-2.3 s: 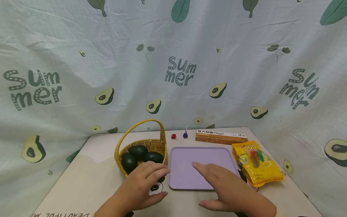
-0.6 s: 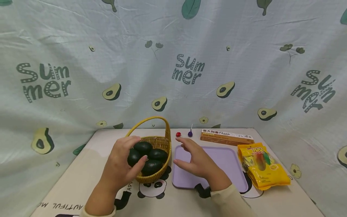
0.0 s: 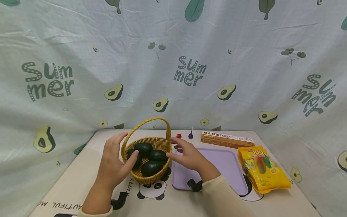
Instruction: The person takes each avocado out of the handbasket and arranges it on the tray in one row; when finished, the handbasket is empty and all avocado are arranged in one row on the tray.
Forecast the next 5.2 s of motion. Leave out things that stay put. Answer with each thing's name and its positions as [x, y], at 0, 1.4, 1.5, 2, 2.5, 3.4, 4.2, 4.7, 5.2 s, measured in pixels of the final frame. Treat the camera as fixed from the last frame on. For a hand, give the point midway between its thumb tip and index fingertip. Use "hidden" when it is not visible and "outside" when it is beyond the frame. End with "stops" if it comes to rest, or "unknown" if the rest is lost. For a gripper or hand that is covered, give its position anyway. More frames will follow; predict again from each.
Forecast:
dark green avocado: [158, 156] [158, 156] [158, 156] [158, 156] [158, 156] [158, 156] [158, 155] [157, 147] [156, 142]
left hand: [129, 142] [124, 147] [124, 148] [127, 153] [127, 157] stops
right hand: [165, 147] [153, 147] [152, 147] [151, 149] [150, 152] [148, 156] [149, 154] [149, 145] [150, 142]

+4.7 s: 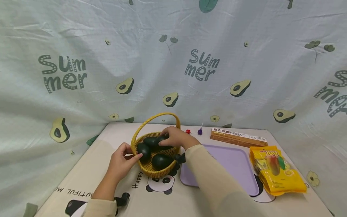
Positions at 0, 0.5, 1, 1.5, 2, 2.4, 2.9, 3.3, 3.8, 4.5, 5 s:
dark green avocado: [165, 142] [165, 138] [167, 134] [169, 134] [172, 134] [178, 133] [182, 137] [185, 139] [187, 141] [190, 147] [190, 152]
right hand: [158, 140] [159, 137] [162, 135] [164, 136] [166, 133] [169, 132] [174, 136] [176, 137] [178, 141] [183, 146] [183, 152]

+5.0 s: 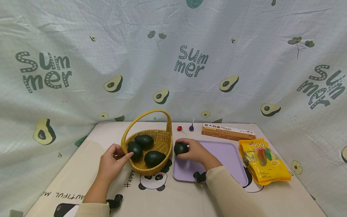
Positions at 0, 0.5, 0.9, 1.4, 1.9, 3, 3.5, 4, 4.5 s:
dark green avocado: [181, 149] [181, 154] [181, 156] stops
right hand: [174, 149] [175, 153] [175, 155] [175, 155] [176, 152] [174, 144] [171, 139] [165, 139] [160, 141]

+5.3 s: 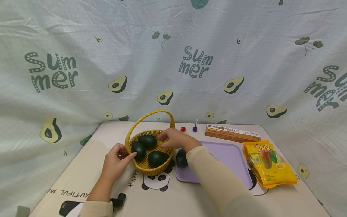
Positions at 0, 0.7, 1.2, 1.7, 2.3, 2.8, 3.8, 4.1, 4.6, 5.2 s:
dark green avocado: [158, 159] [158, 159] [158, 159] [156, 160] [155, 160] [156, 155] [163, 145] [163, 143] [167, 140] [175, 137]
right hand: [157, 143] [151, 149] [148, 154] [147, 157] [147, 157] [146, 150] [152, 142] [156, 141] [162, 139] [168, 136]

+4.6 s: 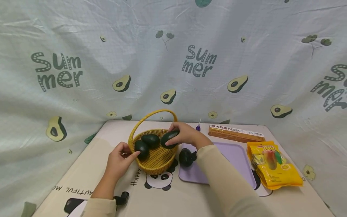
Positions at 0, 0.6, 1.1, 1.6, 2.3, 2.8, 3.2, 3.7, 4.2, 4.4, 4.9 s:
dark green avocado: [170, 139] [177, 136] [180, 136] [186, 135] [191, 136] [195, 138] [199, 141] [200, 149] [200, 154] [201, 155] [201, 157]
right hand: [165, 138] [171, 135] [175, 132] [180, 129] [184, 131] [188, 134] [191, 140] [194, 147] [195, 152] stops

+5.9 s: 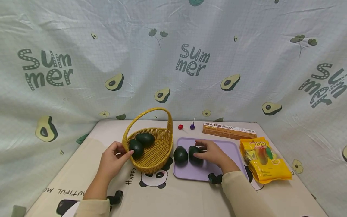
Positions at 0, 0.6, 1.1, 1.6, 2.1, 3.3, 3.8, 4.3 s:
right hand: [192, 148] [190, 143] [184, 137] [177, 135] [172, 133] [160, 129] [155, 131] [151, 132]

